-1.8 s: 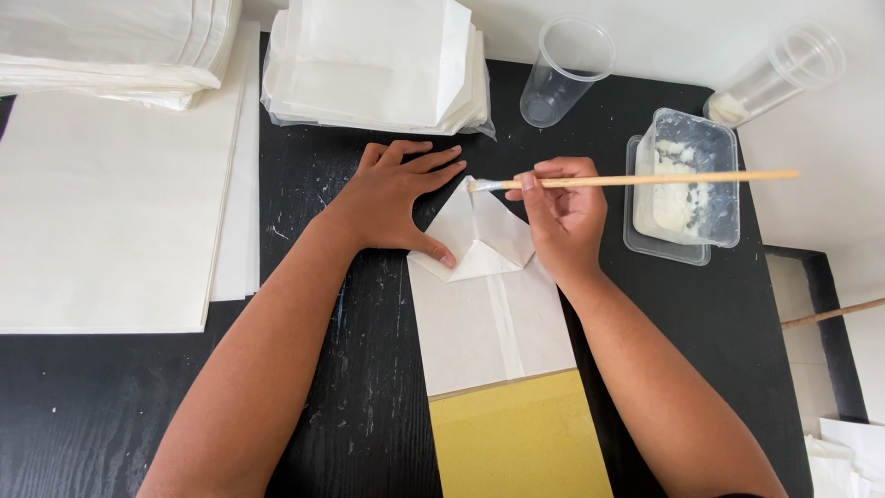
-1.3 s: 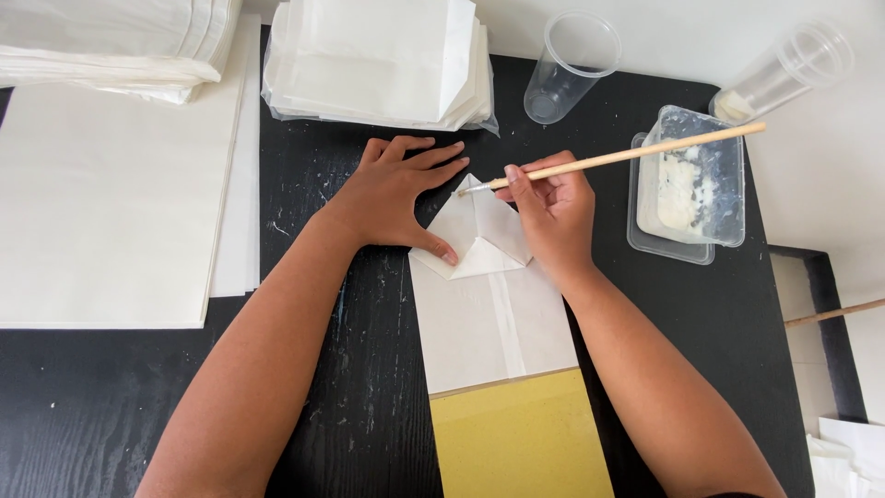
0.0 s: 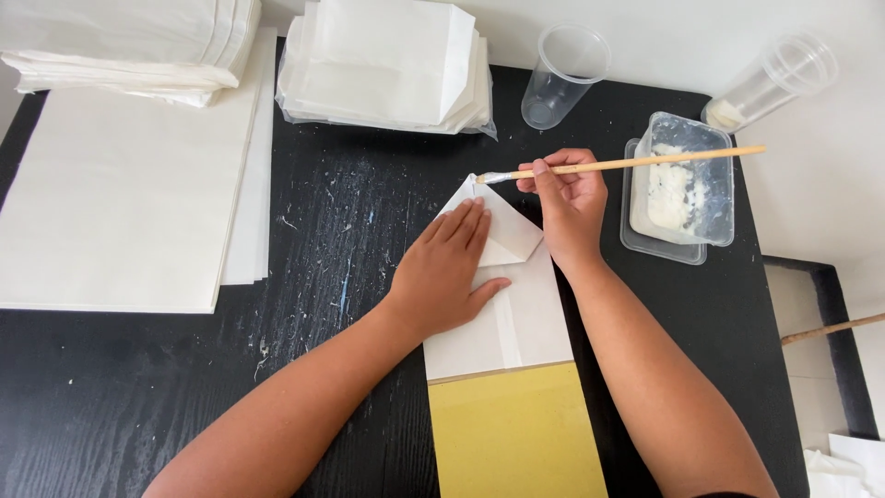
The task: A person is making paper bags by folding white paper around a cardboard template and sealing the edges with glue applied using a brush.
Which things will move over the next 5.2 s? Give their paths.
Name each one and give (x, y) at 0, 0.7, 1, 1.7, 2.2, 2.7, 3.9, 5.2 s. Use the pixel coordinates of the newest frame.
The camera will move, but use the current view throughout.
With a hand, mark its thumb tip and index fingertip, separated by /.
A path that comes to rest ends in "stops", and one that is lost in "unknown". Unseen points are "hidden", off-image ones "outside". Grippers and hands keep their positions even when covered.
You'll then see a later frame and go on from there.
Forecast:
wooden glue brush: (621, 163) (639, 173) (625, 176) (618, 191) (627, 199) (643, 199) (654, 170) (620, 201)
left hand: (510, 282)/(487, 217) (517, 294)/(498, 220) stops
right hand: (538, 165)/(552, 162) (541, 169)/(557, 165) (528, 176)/(541, 169) (521, 191)/(528, 194) (529, 195)/(536, 201) (541, 195)/(545, 202) (547, 185)/(551, 182) (528, 192)/(532, 191)

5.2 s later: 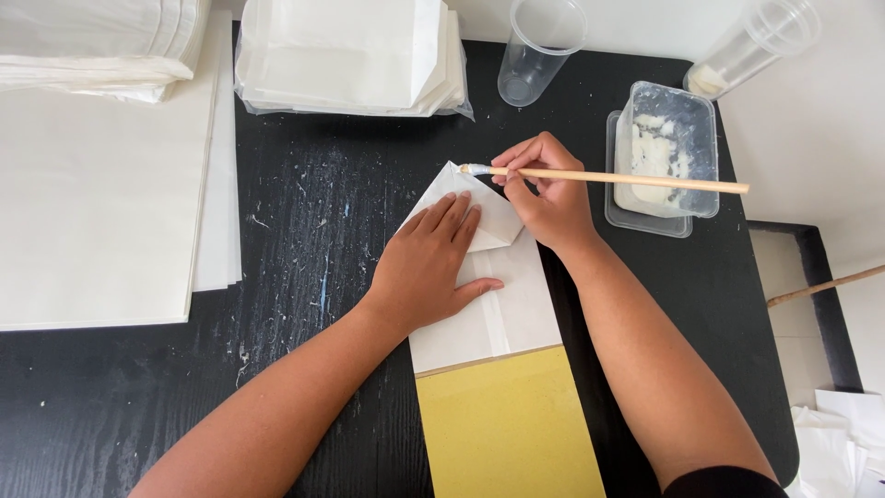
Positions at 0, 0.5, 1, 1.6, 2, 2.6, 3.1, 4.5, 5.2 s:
wooden glue brush: (603, 177) (636, 176) (607, 181) (689, 166) (728, 140) (697, 164) (699, 163) (690, 161) (690, 161)
white paper bag: (481, 271) (481, 271) (480, 271) (478, 278) (479, 286) (477, 286) (476, 286) (454, 264) (443, 277)
yellow cardboard template: (489, 369) (489, 369) (489, 369) (489, 369) (489, 369) (489, 369) (489, 369) (471, 364) (468, 375)
left hand: (505, 285)/(475, 210) (505, 282)/(476, 210) (505, 281)/(475, 210) (503, 279)/(478, 212) (488, 283)/(482, 206) (486, 282)/(481, 206) (482, 283)/(481, 206) (452, 181)/(440, 155) (441, 187)/(440, 171)
right hand: (508, 173)/(513, 172) (526, 181)/(532, 186) (505, 178)/(508, 179) (583, 114)/(579, 102) (726, 129)/(697, 82) (694, 123)/(668, 116) (671, 141)/(668, 109) (450, 213)/(486, 203) (436, 228)/(469, 212)

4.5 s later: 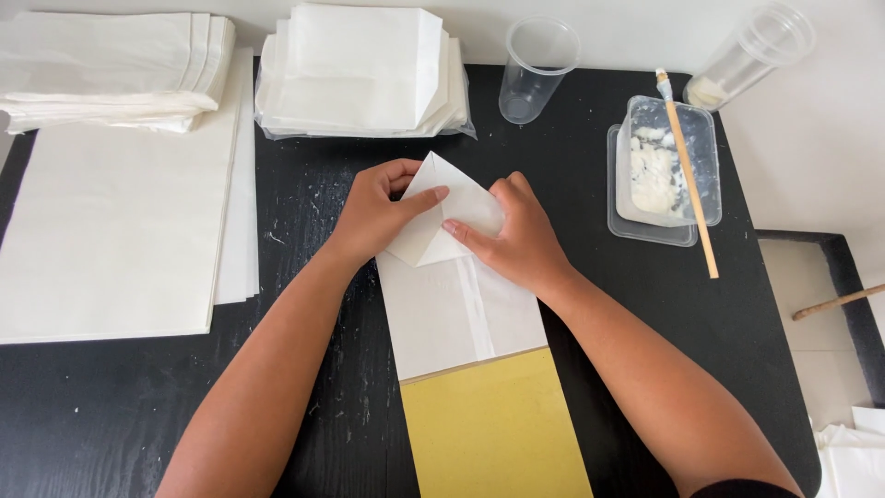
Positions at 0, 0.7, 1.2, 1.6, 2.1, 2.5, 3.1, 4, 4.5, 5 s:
left hand: (454, 198)/(443, 174) (444, 204)/(444, 189) (447, 218)/(456, 191) (444, 211)/(450, 172) (453, 234)/(449, 175) (459, 244)/(456, 181) (440, 189)/(428, 177) (451, 200)/(441, 183) (449, 205)/(439, 186) (454, 213)/(434, 189)
right hand: (455, 229)/(489, 218) (441, 243)/(473, 227) (457, 226)/(487, 219) (481, 215)/(489, 218) (466, 208)/(486, 216) (483, 191)/(491, 217) (471, 202)/(504, 210) (488, 183)/(501, 206) (470, 201)/(499, 209) (504, 178)/(506, 207)

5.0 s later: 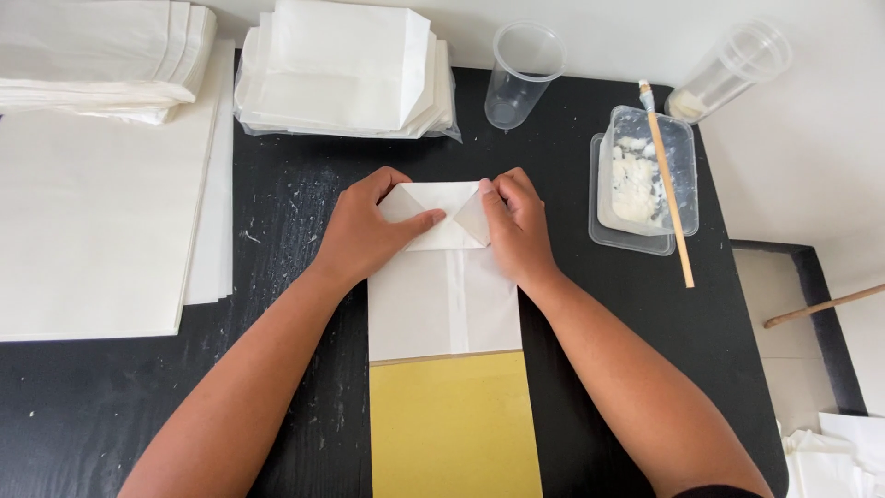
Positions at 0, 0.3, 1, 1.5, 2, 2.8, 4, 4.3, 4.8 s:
left hand: (434, 215)/(414, 191) (437, 225)/(413, 193) (423, 194)/(409, 189) (419, 191)/(408, 184) (422, 197)/(408, 184) (427, 207)/(409, 187) (428, 237)/(430, 175) (417, 206)/(417, 192) (438, 251)/(439, 176)
right hand: (486, 182)/(487, 210) (456, 201)/(486, 212) (459, 194)/(491, 208) (453, 196)/(485, 204) (453, 197)/(480, 204) (454, 200)/(482, 205) (479, 190)/(487, 204) (465, 195)/(483, 212) (465, 198)/(479, 207)

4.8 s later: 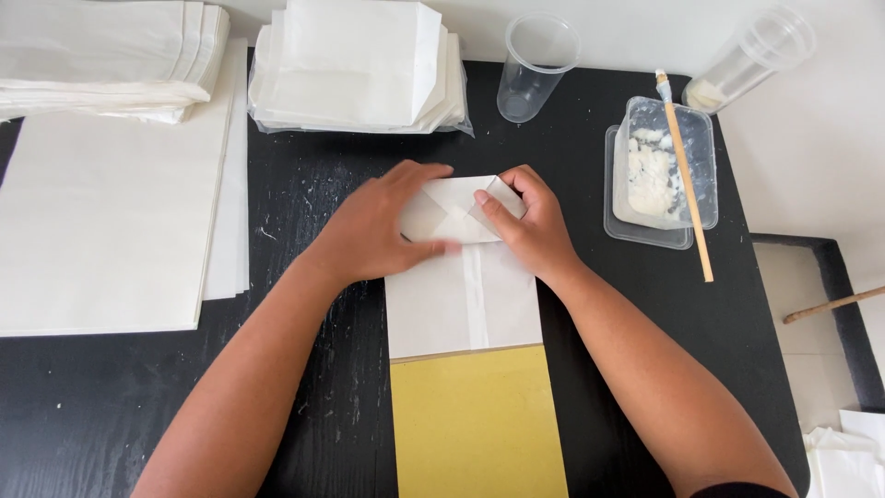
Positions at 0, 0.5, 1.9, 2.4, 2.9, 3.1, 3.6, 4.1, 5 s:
white paper bag: (460, 264) (462, 266) (452, 174) (454, 185) (590, 143) (704, 107) (523, 127) (388, 172) (258, 22)
yellow cardboard template: (467, 361) (463, 366) (365, 200) (368, 206) (371, 215) (382, 245) (402, 264) stops
left hand: (452, 246)/(454, 171) (447, 215)/(445, 155) (341, 149)/(309, 141) (345, 158)/(324, 139) (338, 159)/(301, 176) (363, 185)/(315, 207) (409, 182)/(403, 113) (435, 218)/(446, 183) (231, 57)/(225, 15)
right hand: (479, 193)/(493, 202) (469, 240)/(483, 153) (536, 172)/(543, 176) (548, 169)/(549, 176) (706, 105)/(706, 110) (857, 75)/(844, 89) (629, 138)/(637, 112) (516, 187)/(484, 151) (448, 216)/(457, 168)

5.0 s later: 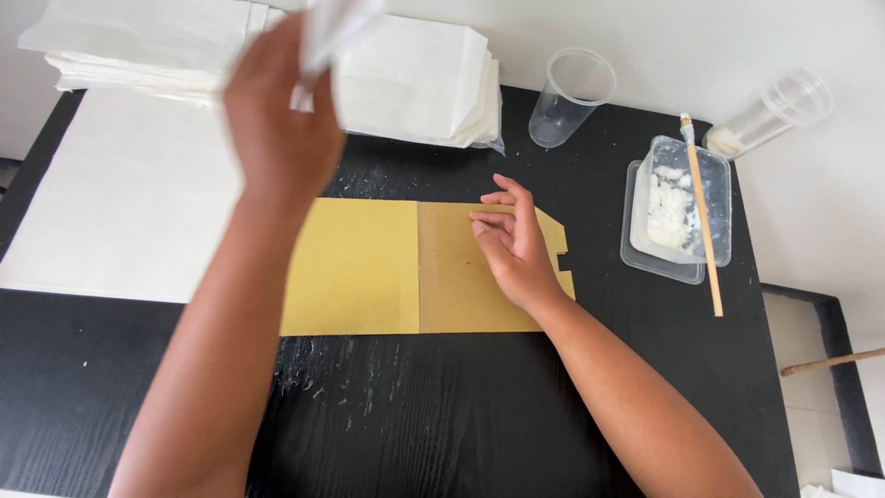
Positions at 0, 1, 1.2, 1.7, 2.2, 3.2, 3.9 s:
white paper bag: (336, 28) (414, 71) (415, 71) stops
left hand: (318, 55)/(321, 19) (484, 160)/(487, 102) (483, 170)/(487, 104) (497, 163)/(491, 72) (247, 245)/(225, 170) (173, 240)/(146, 186) (164, 253)/(172, 239)
right hand: (480, 224)/(492, 181) (477, 230)/(483, 190) (475, 232)/(483, 194) (470, 234)/(474, 195) (411, 282)/(400, 259) (213, 291)/(198, 287) (202, 249)/(198, 229)

